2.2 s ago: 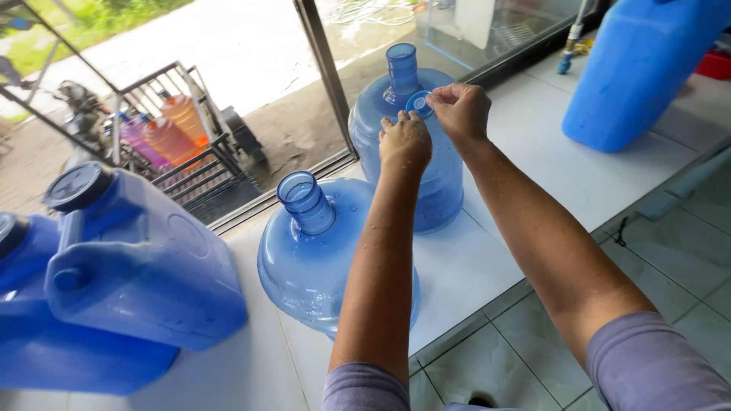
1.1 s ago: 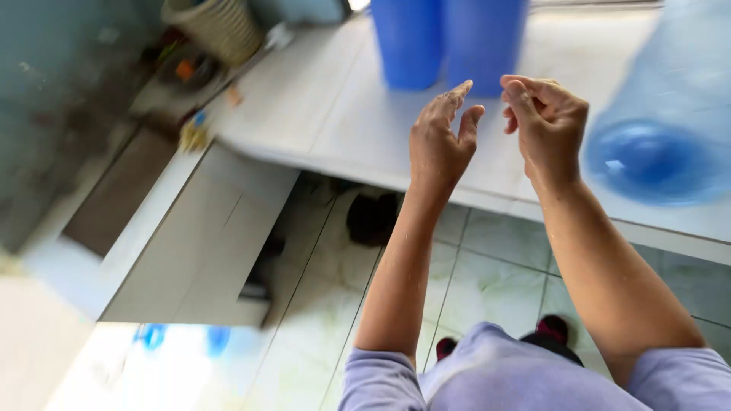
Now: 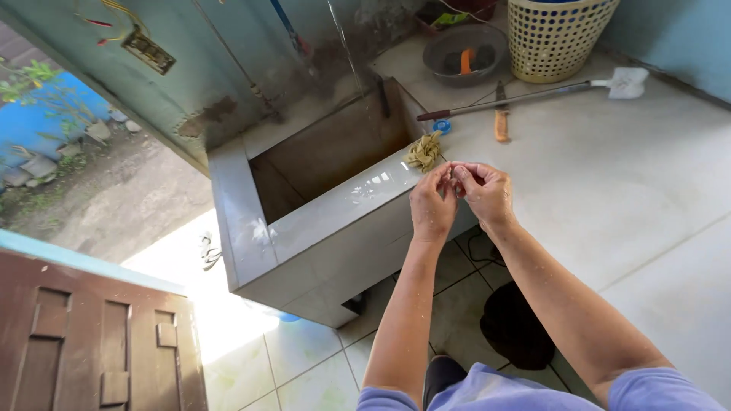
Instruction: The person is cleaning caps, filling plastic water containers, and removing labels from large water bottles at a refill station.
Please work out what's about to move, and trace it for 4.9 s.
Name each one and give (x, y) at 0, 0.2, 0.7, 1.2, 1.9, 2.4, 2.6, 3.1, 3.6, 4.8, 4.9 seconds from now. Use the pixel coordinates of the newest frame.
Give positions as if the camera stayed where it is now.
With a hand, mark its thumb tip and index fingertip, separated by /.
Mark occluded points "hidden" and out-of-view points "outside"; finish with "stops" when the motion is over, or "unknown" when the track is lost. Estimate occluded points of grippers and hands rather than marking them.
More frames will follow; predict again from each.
blue bottle cap: (441, 126) (441, 126) (441, 126) (446, 125) (368, 118) (365, 133) (342, 125) (357, 140) (348, 127) (349, 118) (355, 125)
orange scrub brush: (466, 62) (466, 62) (466, 62) (467, 51) (395, 78) (347, 97) (338, 96) (324, 89) (337, 88) (340, 83) (355, 87)
left hand: (453, 181)/(450, 163) (439, 132)/(437, 117) (424, 101)/(426, 86) (447, 134)/(442, 122) (356, 115)/(371, 109) (352, 130)/(365, 122) (324, 124)/(342, 112) (340, 132)/(352, 129) (333, 119)/(350, 119) (328, 119)/(354, 110) (331, 128)/(350, 119)
right hand: (458, 168)/(452, 166) (444, 125)/(440, 123) (428, 87)/(429, 85) (464, 57)/(470, 40) (402, 72)/(405, 68) (352, 99)/(353, 94) (339, 95)/(338, 90) (331, 91)/(330, 84) (343, 88)/(343, 80) (350, 89)/(345, 78) (360, 95)/(356, 85)

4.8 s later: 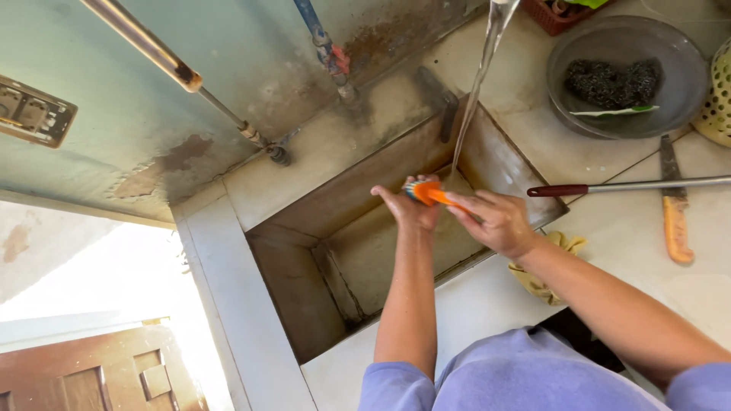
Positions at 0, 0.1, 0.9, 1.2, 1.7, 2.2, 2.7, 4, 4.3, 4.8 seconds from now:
blue bottle cap: (411, 192) (415, 194) (441, 189) (440, 189) (417, 183) (446, 169) (457, 169) (436, 184) (430, 169) (441, 187)
orange scrub brush: (436, 195) (458, 195) (472, 189) (458, 176) (442, 194) (496, 154) (598, 104) stops
left hand: (374, 188)/(418, 177) (374, 192)/(407, 184) (422, 174)/(439, 171) (415, 176)/(446, 173) (397, 175)/(429, 159) (427, 151)/(450, 147) (436, 146)/(452, 156) (419, 174)/(425, 162) (418, 181)/(428, 176) (424, 185)/(436, 178)
right hand: (453, 205)/(447, 188) (466, 209)/(463, 193) (488, 201)/(489, 184) (473, 192)/(476, 177) (456, 197)/(456, 179) (512, 157)/(515, 144) (492, 134)/(495, 117) (423, 158)/(436, 177) (434, 177)/(426, 165) (453, 201)/(450, 184)

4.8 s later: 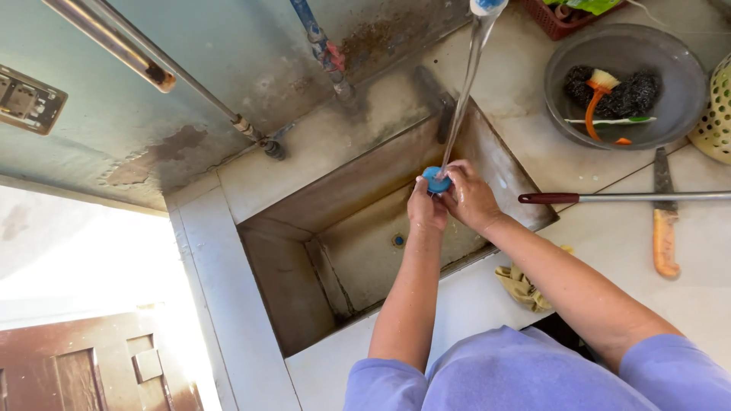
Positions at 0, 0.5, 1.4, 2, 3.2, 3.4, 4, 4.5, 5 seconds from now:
blue bottle cap: (435, 179) (439, 181) (435, 187) (439, 190) (437, 196) (434, 190) (441, 190) (444, 192) (438, 186)
left hand: (419, 177)/(432, 170) (426, 186)/(428, 175) (430, 190)/(440, 186) (432, 197)/(445, 193) (433, 202)/(429, 196) (431, 198)/(432, 189) (436, 196)/(431, 186) (442, 198)/(438, 187) (436, 192)/(431, 180)
right hand: (445, 193)/(443, 177) (437, 194)/(434, 179) (435, 204)/(441, 184) (437, 206)/(447, 180) (441, 203)/(441, 190) (443, 210)/(439, 191) (442, 205)/(450, 175) (443, 209)/(438, 201) (442, 200)/(444, 191)

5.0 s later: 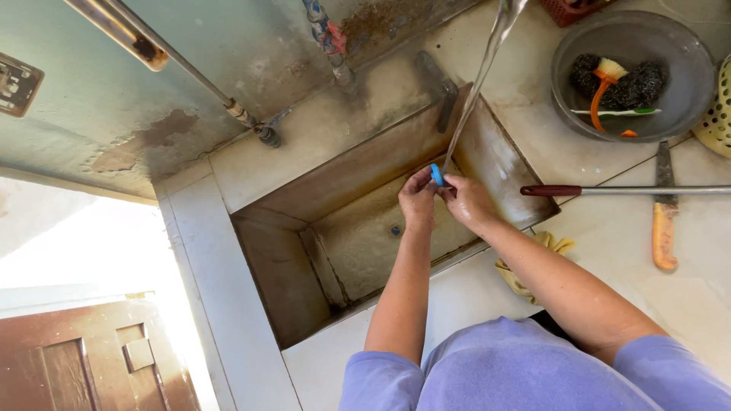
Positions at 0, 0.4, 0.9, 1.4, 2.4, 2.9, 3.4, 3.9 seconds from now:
blue bottle cap: (436, 175) (439, 173) (435, 182) (441, 186) (490, 216) outside outside hidden
left hand: (433, 181)/(429, 168) (441, 177)/(435, 169) (433, 187)/(428, 179) (437, 188)/(432, 179) (478, 210)/(483, 196) outside unknown
right hand: (440, 190)/(442, 180) (445, 188)/(438, 180) (440, 197)/(437, 191) (446, 204)/(447, 178) (498, 239)/(512, 203) outside outside unknown

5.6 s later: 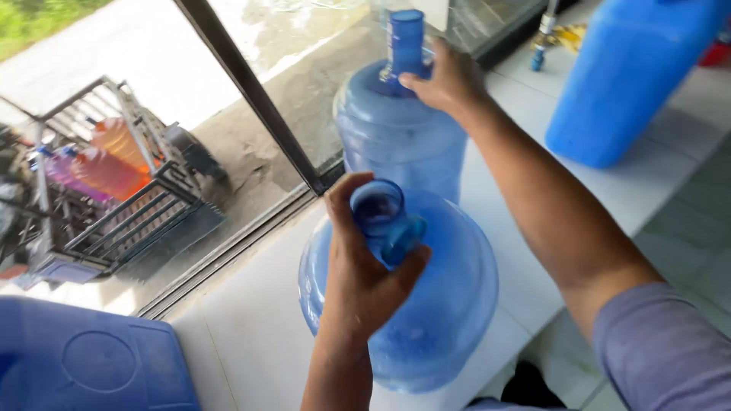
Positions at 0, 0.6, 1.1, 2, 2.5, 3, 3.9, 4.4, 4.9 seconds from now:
blue bottle cap: (403, 240) (461, 224) (509, 82) outside outside (476, 20) stops
large round translucent blue water bottle: (402, 288) (415, 291) (462, 176) (455, 90) (461, 79) (458, 67) stops
large round translucent blue water bottle: (402, 128) (396, 145) (455, 99) (542, 31) (547, 22) (533, 12) stops
left hand: (415, 246)/(356, 173) (481, 228)/(401, 177) (519, 95)/(464, 48) (485, 0)/outside (487, 4)/outside (483, 30)/(451, 5) (547, 51)/(536, 15) (722, 87)/outside (730, 83)/outside
right hand: (399, 80)/(425, 40) (376, 88)/(388, 43) unknown

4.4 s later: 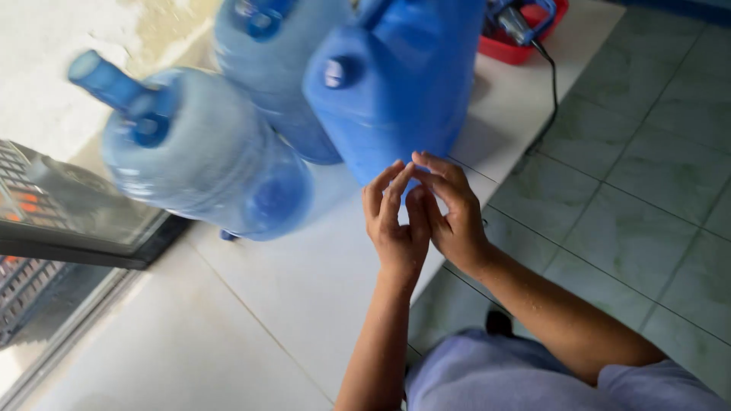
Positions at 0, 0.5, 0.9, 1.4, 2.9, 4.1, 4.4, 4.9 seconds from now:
left hand: (414, 190)/(408, 164) (477, 140)/(475, 114) (489, 112)/(478, 92) (511, 53)/(489, 47) outside unknown
right hand: (418, 192)/(413, 165) (487, 139)/(478, 112) (479, 110)/(465, 90) (492, 69)/(477, 56) outside unknown

